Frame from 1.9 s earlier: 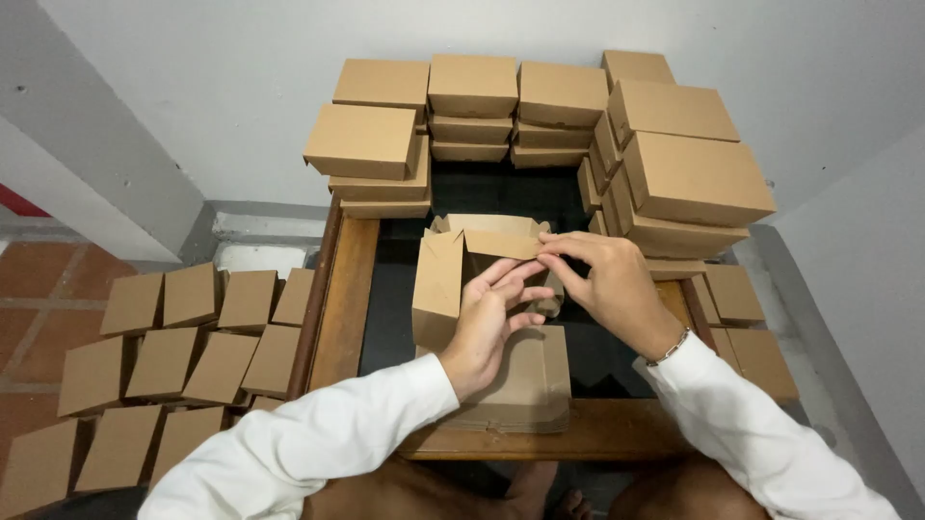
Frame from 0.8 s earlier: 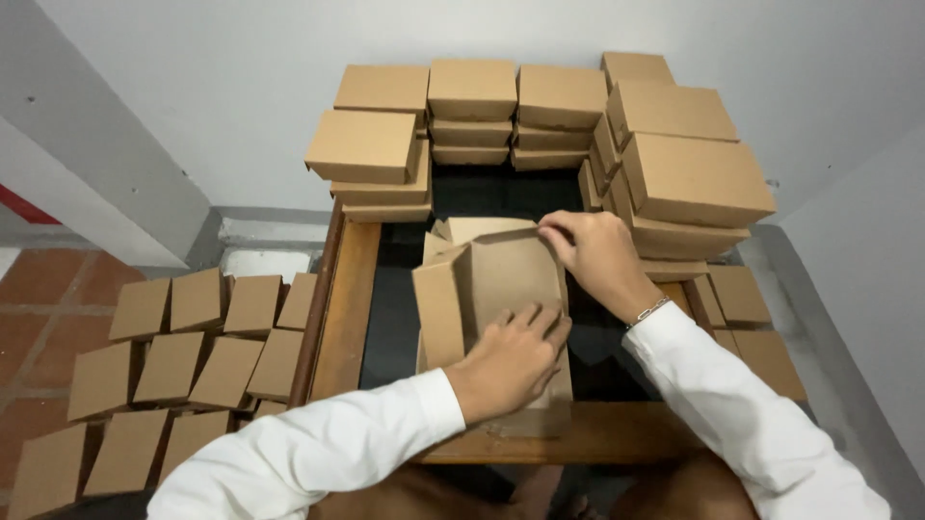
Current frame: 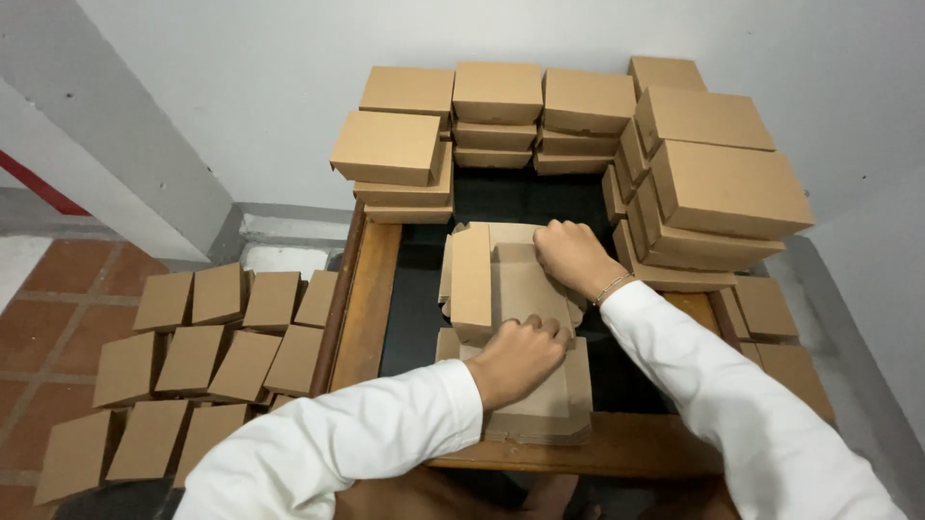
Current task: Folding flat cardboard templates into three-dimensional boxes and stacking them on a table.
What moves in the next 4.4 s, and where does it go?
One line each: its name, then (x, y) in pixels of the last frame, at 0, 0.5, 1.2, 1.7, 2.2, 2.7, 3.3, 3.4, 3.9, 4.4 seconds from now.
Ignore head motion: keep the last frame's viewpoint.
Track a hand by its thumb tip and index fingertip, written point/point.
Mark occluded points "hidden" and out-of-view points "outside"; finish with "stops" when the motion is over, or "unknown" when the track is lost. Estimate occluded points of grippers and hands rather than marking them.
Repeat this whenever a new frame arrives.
brown cardboard clamshell box: (506, 289) (506, 287) (505, 289) (506, 287) (506, 285) (501, 283) (514, 287) (516, 286) (509, 277) (528, 276)
left hand: (545, 347)/(550, 340) (564, 347)/(565, 341) (568, 352)/(559, 349) (566, 357)/(563, 345) (569, 356)/(561, 346) (560, 351)/(551, 335) (561, 287)/(521, 224) (541, 271)/(494, 222) (509, 275)/(481, 217) (558, 299)/(510, 221)
right hand: (545, 254)/(550, 253) (551, 266)/(555, 265) (554, 268)/(549, 262) (556, 266)/(544, 253) (558, 264)/(562, 265) (558, 265)/(559, 266) (571, 257)/(571, 259) (573, 256)/(572, 259) (522, 296)/(522, 233) (528, 345)/(543, 233)

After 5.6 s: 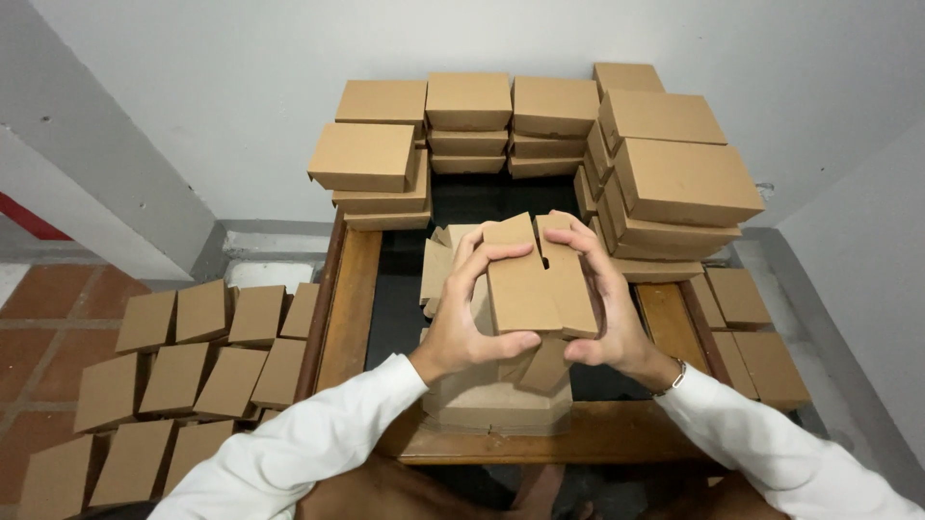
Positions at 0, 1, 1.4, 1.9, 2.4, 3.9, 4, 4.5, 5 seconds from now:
brown cardboard clamshell box: (538, 292) (540, 301) (532, 307) (531, 312) (513, 270) (495, 272) (494, 272) (499, 271) (571, 301)
left hand: (539, 348)/(528, 250) (490, 250)/(483, 209) (506, 258)/(499, 241) (511, 262)/(506, 244) (507, 282)/(461, 243) (492, 304)/(480, 255) (492, 304)/(478, 253) (501, 300)/(479, 251) (558, 346)/(534, 283)
right hand: (565, 372)/(549, 232) (563, 387)/(559, 230) (558, 396)/(546, 236) (564, 403)/(539, 240) (572, 255)/(575, 212) (490, 307)/(473, 270) (491, 306)/(474, 271) (531, 306)/(519, 263) (614, 359)/(607, 317)

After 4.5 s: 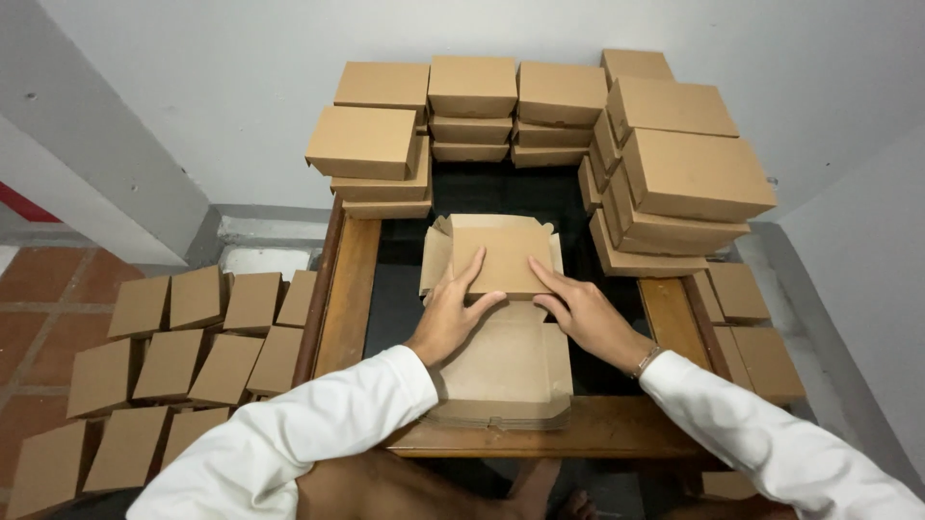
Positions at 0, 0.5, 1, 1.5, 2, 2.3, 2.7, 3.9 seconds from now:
brown cardboard clamshell box: (503, 263) (578, 295) (654, 311) (669, 303) stops
left hand: (505, 292)/(482, 241) (563, 341)/(539, 276) (650, 358)/(612, 295) (664, 349)/(636, 286) (501, 246)/(493, 207) (498, 242)/(489, 210) (494, 242)/(487, 209) (452, 239)/(464, 238)
right hand: (535, 299)/(524, 255) (617, 354)/(612, 312) (688, 361)/(697, 325) (674, 344)/(691, 310) (546, 291)/(540, 260) (511, 258)/(514, 210) (506, 256)/(508, 210) (529, 249)/(527, 249)

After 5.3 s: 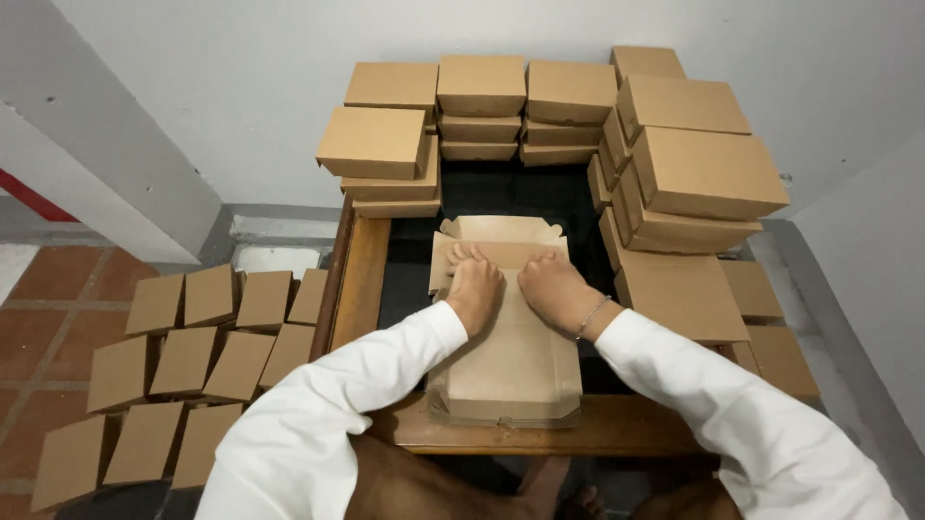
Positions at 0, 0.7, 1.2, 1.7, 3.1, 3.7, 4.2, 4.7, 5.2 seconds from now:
flat cardboard box template: (504, 324) (504, 325) (506, 320) (513, 311) (516, 267) (517, 253) (513, 238) (517, 272) (515, 275)
stack of flat cardboard templates: (504, 415) (504, 415) (504, 415) (500, 407) (519, 355) stops
left hand: (483, 288)/(476, 255) (494, 278)/(499, 247) (497, 276)/(515, 251) (516, 258)/(516, 249) (511, 229)/(522, 206) (495, 190)/(504, 204) (511, 177)/(530, 179) (528, 236)/(539, 221) (502, 271)/(524, 227)
right hand: (532, 276)/(538, 281) (520, 281)/(507, 254) (532, 288)/(524, 268) (513, 430)/(496, 332) (489, 312)/(487, 270) (482, 355)/(470, 332) (523, 298)/(514, 272) (501, 329)/(494, 287) (501, 325)/(493, 294)

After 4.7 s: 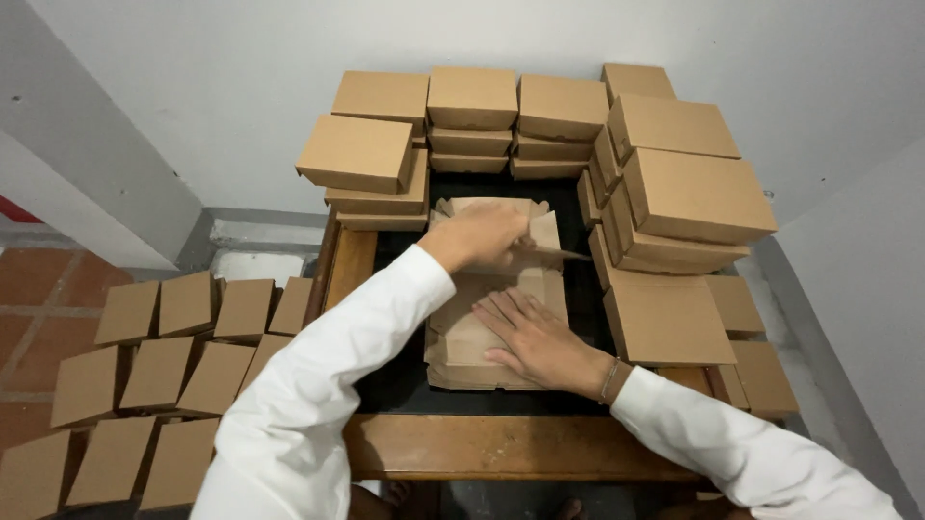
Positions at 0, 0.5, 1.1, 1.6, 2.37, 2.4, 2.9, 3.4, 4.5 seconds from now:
left hand: (511, 257)/(522, 241) (485, 290)/(507, 245) (480, 288)/(475, 245) (479, 288)/(459, 265) (496, 294)/(488, 256) (496, 293)/(486, 256) (480, 314)/(469, 316) (479, 314)/(470, 311) (491, 323)/(485, 307)
right hand: (482, 355)/(476, 309) (482, 350)/(474, 316) (517, 291)/(525, 256) (523, 285)/(532, 253) (505, 296)/(508, 266) (507, 294)/(512, 265) (542, 304)/(546, 297) (527, 280)/(527, 269) (510, 303)/(515, 301)

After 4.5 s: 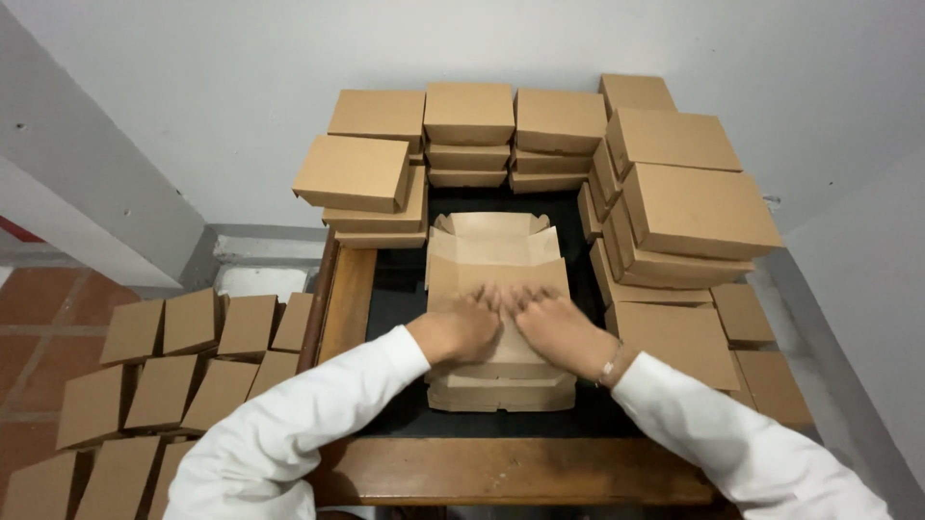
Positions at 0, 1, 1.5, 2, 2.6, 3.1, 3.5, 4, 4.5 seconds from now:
left hand: (494, 340)/(488, 323) (497, 331)/(505, 289) (488, 256)/(509, 242) (495, 257)/(518, 248) (500, 286)/(496, 285) (500, 343)/(501, 319) (501, 354)/(493, 306) (498, 368)/(490, 290) (505, 372)/(492, 300)
right hand: (514, 320)/(518, 317) (526, 376)/(499, 352) (499, 360)/(490, 321) (487, 341)/(485, 302) (477, 375)/(479, 366) (517, 312)/(497, 295) (513, 337)/(517, 296) (494, 356)/(495, 294) (498, 370)/(495, 302)

